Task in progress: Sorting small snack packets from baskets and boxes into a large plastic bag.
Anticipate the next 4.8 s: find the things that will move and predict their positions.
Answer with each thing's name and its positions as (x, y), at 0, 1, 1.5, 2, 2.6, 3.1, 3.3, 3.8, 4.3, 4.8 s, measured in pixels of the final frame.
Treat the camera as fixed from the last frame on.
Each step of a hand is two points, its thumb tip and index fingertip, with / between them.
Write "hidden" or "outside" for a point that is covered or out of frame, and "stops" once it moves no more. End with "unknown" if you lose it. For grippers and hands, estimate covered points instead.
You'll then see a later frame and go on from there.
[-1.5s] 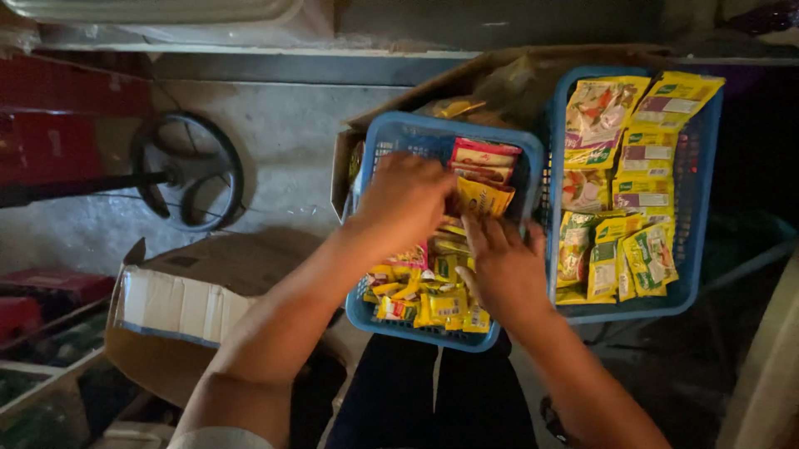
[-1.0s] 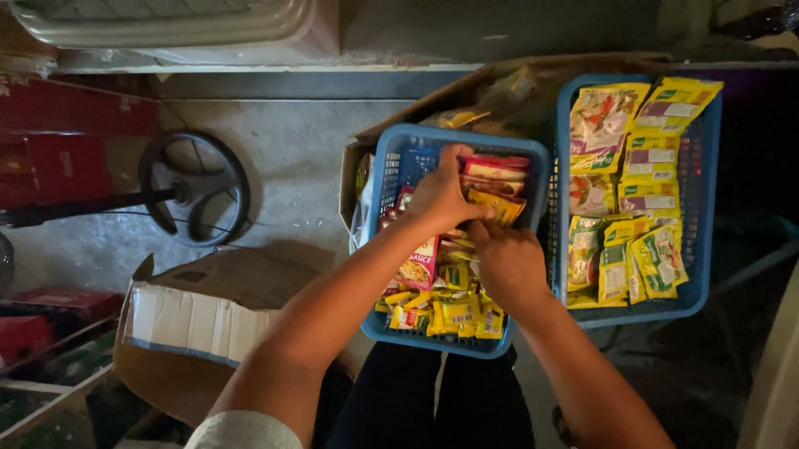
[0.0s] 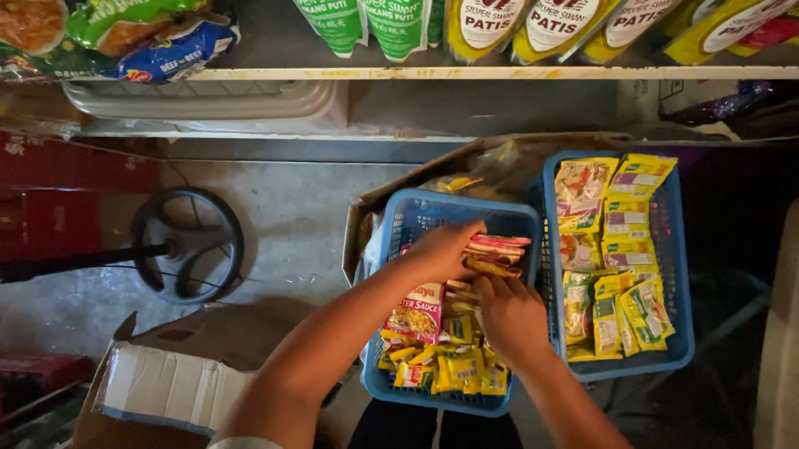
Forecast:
stack of yellow-orange sachets: (464, 296) (464, 271) (464, 277) (466, 285) (460, 287) (456, 275) (423, 258) (415, 235) (411, 219) (436, 213)
stack of pink oyster sauce sachets: (416, 311) (416, 311) (416, 311) (426, 287) (418, 286) (412, 319) (410, 320) (407, 310) stops
bunch of red and yellow-brown sachets: (496, 253) (493, 225) (502, 234) (491, 229) stops
left hand: (478, 275)/(483, 233) (470, 235)/(471, 210) (484, 255)/(507, 210) (412, 274)/(428, 255) (406, 276)/(435, 245) (391, 315)/(418, 308) (389, 315)/(412, 308) (396, 311)/(408, 289) (396, 320)/(406, 286) (389, 321)/(415, 304)
right hand: (482, 306)/(478, 283) (482, 283)/(481, 265) (488, 285)/(481, 276) (489, 293)/(472, 273) (481, 300)/(469, 291) (477, 300)/(466, 275) (448, 267)/(430, 249) (436, 233)/(425, 222) (431, 211)/(419, 194) (424, 287)/(421, 252)

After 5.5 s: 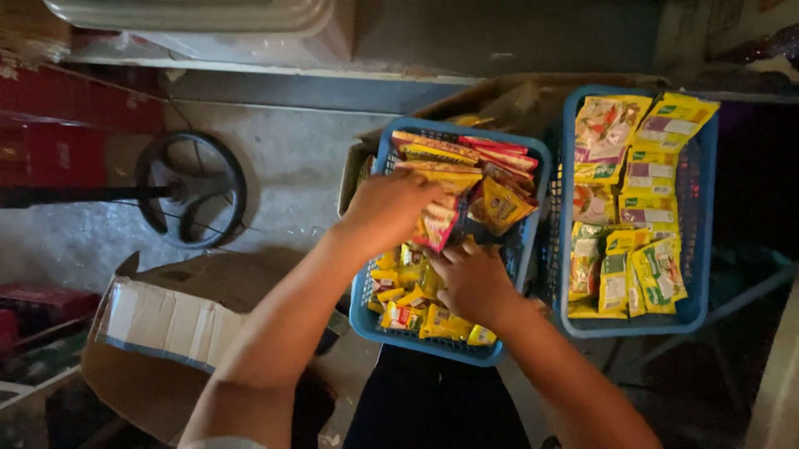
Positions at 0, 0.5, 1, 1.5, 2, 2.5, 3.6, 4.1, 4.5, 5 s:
blue basket of yellow seasoning sachets: (634, 212) (634, 212) (634, 212) (634, 212) (634, 212) (634, 212) (634, 212) (634, 212) (634, 212) (638, 233)
stack of pink oyster sauce sachets: (431, 222) (438, 207) (431, 207) stops
left hand: (416, 210)/(440, 190) (432, 223)/(455, 203) (438, 280)/(442, 257) (417, 290)/(435, 262) (448, 294)/(457, 262) (535, 318)/(540, 310) (568, 354)/(576, 346) (479, 319)/(487, 285) (441, 323)/(449, 295) (565, 319)/(541, 262)
right hand: (442, 295)/(426, 246) (441, 301)/(434, 250) (481, 277)/(474, 249) (477, 306)/(462, 274) (477, 317)/(472, 287) (561, 336)/(554, 323) (618, 353)/(603, 339) (628, 333)/(681, 311) (645, 336)/(652, 348) (638, 321)/(615, 301)

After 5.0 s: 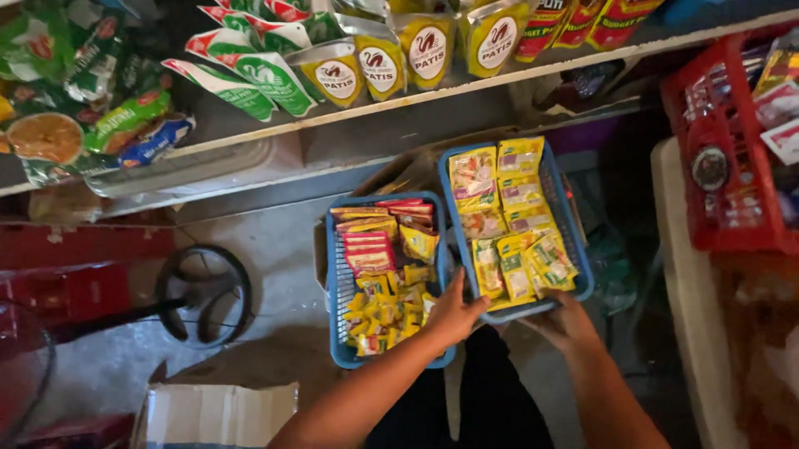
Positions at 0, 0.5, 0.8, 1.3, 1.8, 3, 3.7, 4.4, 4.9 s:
blue basket of assorted sachets and small yellow packets: (390, 278) (390, 278) (390, 278) (390, 278) (390, 278) (390, 278) (390, 278) (407, 260) (450, 127)
blue basket of yellow seasoning sachets: (514, 224) (517, 221) (514, 199) (491, 144) (426, 108) (345, 127) (331, 139) stops
left hand: (486, 301)/(459, 267) (489, 298)/(455, 257) (489, 286)/(452, 246) (455, 212)/(423, 174) (385, 144)/(367, 116) (313, 158)/(308, 140) (333, 333)/(338, 321) (352, 301)/(352, 284) (391, 154)/(391, 146)
right hand: (549, 287)/(535, 279) (552, 291)/(543, 279) (555, 272)/(549, 257) (536, 205)/(517, 200) (466, 127)/(457, 134) (393, 141)/(400, 144) (466, 270)/(476, 249) (476, 300)/(479, 270) (522, 141)/(509, 118)

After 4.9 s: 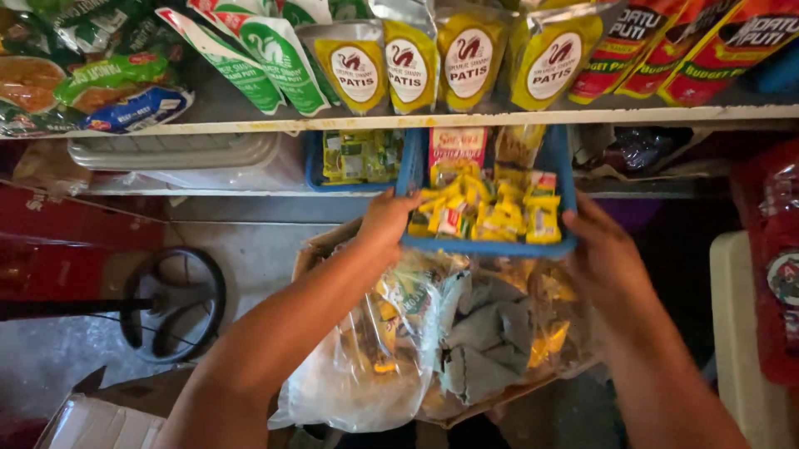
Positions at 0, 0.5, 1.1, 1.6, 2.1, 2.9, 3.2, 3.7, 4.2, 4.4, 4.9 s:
blue basket of assorted sachets and small yellow packets: (489, 181) (496, 150) (492, 161) (487, 176) stops
large clear plastic bag of yellow snacks: (418, 327) (418, 327) (418, 327) (418, 327) (418, 327) (453, 331) (459, 355) (462, 359) (509, 339) (737, 304) (737, 304)
open cardboard box of snack packets: (449, 324) (449, 324) (449, 324) (449, 324) (452, 331) (459, 356) (456, 377) (453, 377) (461, 353) (468, 331) (468, 331)
left hand: (419, 196)/(421, 188) (437, 139)/(430, 134) (447, 147)/(434, 137) (470, 213)/(469, 191) (454, 262)/(444, 263) (458, 289)/(444, 292) (459, 325)/(450, 323) (462, 319)/(453, 319) (475, 284)/(466, 273) (478, 276)/(470, 270) (646, 280)/(647, 266)
right hand: (568, 214)/(556, 185) (555, 169)/(560, 153) (538, 184)/(544, 178) (518, 194)/(522, 189) (525, 201)/(534, 186) (519, 228)/(535, 235) (518, 297)/(531, 289) (533, 297)/(543, 290) (539, 266)/(557, 249) (544, 278)/(564, 250) outside

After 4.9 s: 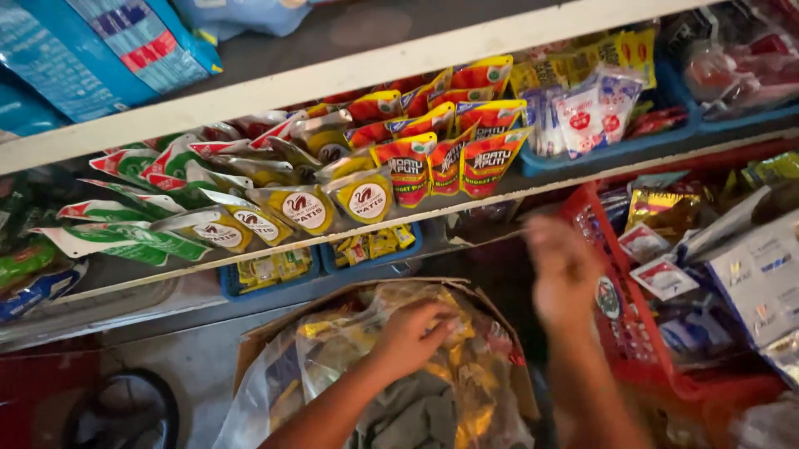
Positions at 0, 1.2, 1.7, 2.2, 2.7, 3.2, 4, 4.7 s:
grey cloth rag: (409, 414) (409, 414) (409, 414) (409, 414) (409, 414) (409, 414) (385, 423) outside
bunch of white sachets with red logos: (593, 112) (577, 99) (578, 99) (579, 103) (586, 97) (576, 122) stops
left hand: (451, 326)/(455, 313) (648, 127)/(654, 110) (614, 123)/(621, 122) (628, 129)/(629, 133) (581, 199)/(597, 178) (449, 329)/(451, 316) (370, 414)/(367, 385) (349, 437)/(354, 403)
right hand: (539, 237)/(537, 229) (549, 144)/(594, 111) (562, 155)/(593, 124) (538, 170)/(568, 138) (564, 140)/(576, 121) (458, 313)/(458, 288) (412, 419)/(415, 375) (359, 437)/(375, 382)

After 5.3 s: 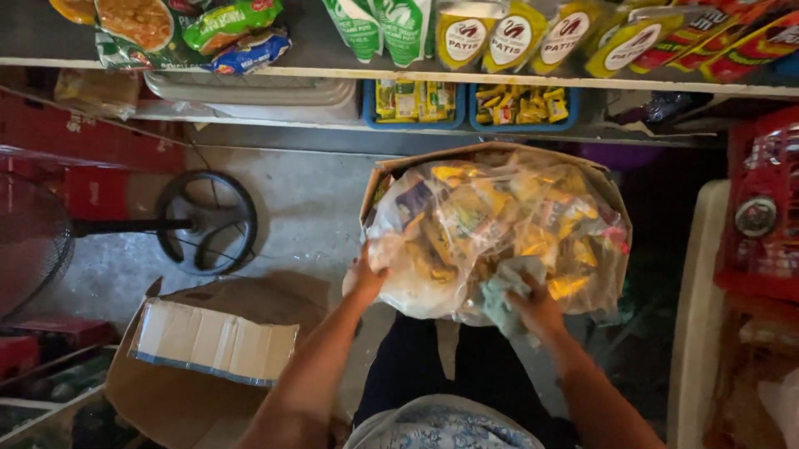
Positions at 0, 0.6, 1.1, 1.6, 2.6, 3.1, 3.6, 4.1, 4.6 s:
large clear plastic bag of yellow snacks: (487, 237) (490, 248) (487, 285) (445, 260) (457, 250) (445, 234) (442, 239) (461, 227) (546, 231)
grey cloth rag: (512, 294) (550, 314) (605, 325) (593, 339) (738, 329) outside outside outside outside
left hand: (392, 274)/(365, 241) (392, 221)/(395, 221) (362, 245)/(360, 235) (351, 203)/(345, 211) (553, 311)/(552, 258) (560, 304)/(567, 265) (358, 285)/(315, 218) (431, 256)/(430, 240) (533, 341)/(524, 261)
right hand: (507, 293)/(521, 270) (533, 292)/(545, 270) (567, 298)/(570, 269) (568, 311)/(578, 281) (681, 299)/(687, 289) outside (764, 278)/outside (490, 249)/(476, 203) (520, 275)/(545, 226)

